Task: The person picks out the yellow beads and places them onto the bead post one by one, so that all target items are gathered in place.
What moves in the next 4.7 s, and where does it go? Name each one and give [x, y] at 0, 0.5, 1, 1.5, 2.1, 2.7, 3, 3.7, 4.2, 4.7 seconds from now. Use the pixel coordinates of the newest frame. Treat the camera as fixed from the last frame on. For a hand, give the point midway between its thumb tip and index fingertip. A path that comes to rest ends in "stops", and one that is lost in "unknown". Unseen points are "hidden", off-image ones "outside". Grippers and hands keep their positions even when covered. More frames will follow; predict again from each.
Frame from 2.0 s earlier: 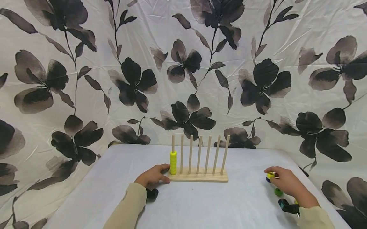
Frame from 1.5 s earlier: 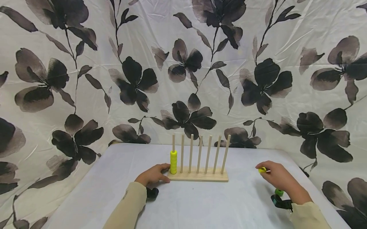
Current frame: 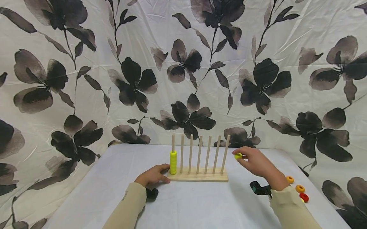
yellow bead: [238, 156] [230, 151] [222, 147] [213, 144] [203, 141] [193, 136] [189, 134] [180, 131] [175, 131] [173, 133]
right hand: [229, 156] [221, 151] [213, 148] [205, 144] [195, 141] [185, 137] [181, 135] [173, 132] [168, 132] [167, 134]

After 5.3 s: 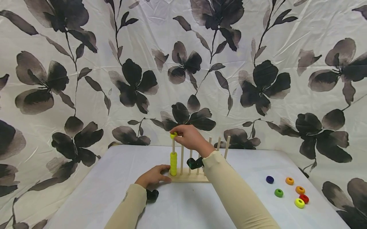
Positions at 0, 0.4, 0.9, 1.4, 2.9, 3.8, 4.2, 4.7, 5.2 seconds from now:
yellow bead: [173, 135] [173, 151] stops
right hand: [167, 135] [168, 136] [170, 137] [177, 141] [215, 163] [243, 176] [255, 181] [267, 185] [278, 193]

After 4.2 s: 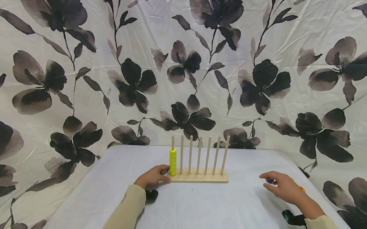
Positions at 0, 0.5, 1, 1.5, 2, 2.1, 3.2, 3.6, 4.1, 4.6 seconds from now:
yellow bead: [300, 203] [300, 203] [300, 203] [300, 203] [298, 201] [297, 202] [279, 193] [269, 188] [257, 179] [246, 173]
right hand: [254, 181] [267, 185] [278, 193] [284, 199] [286, 202] [285, 203] [267, 192] [258, 188] [246, 179] [235, 173]

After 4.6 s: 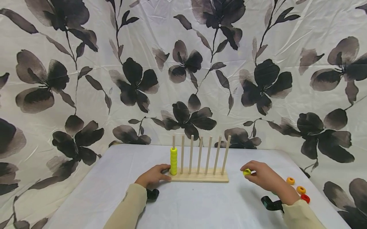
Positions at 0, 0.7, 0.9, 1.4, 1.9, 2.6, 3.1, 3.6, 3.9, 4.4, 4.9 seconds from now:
yellow bead: [247, 172] [233, 165] [229, 163] [219, 158] [208, 154] [195, 145] [186, 139] [181, 136] [179, 133] [176, 133] [175, 133]
right hand: [236, 173] [223, 166] [220, 164] [210, 159] [200, 155] [188, 145] [179, 139] [175, 136] [173, 134] [170, 133] [169, 133]

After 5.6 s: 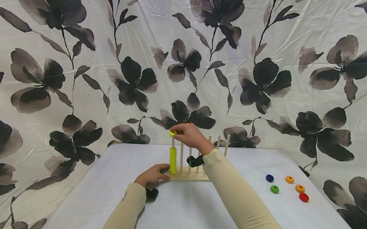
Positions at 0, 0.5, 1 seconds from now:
yellow bead: [173, 134] [173, 146] [173, 146]

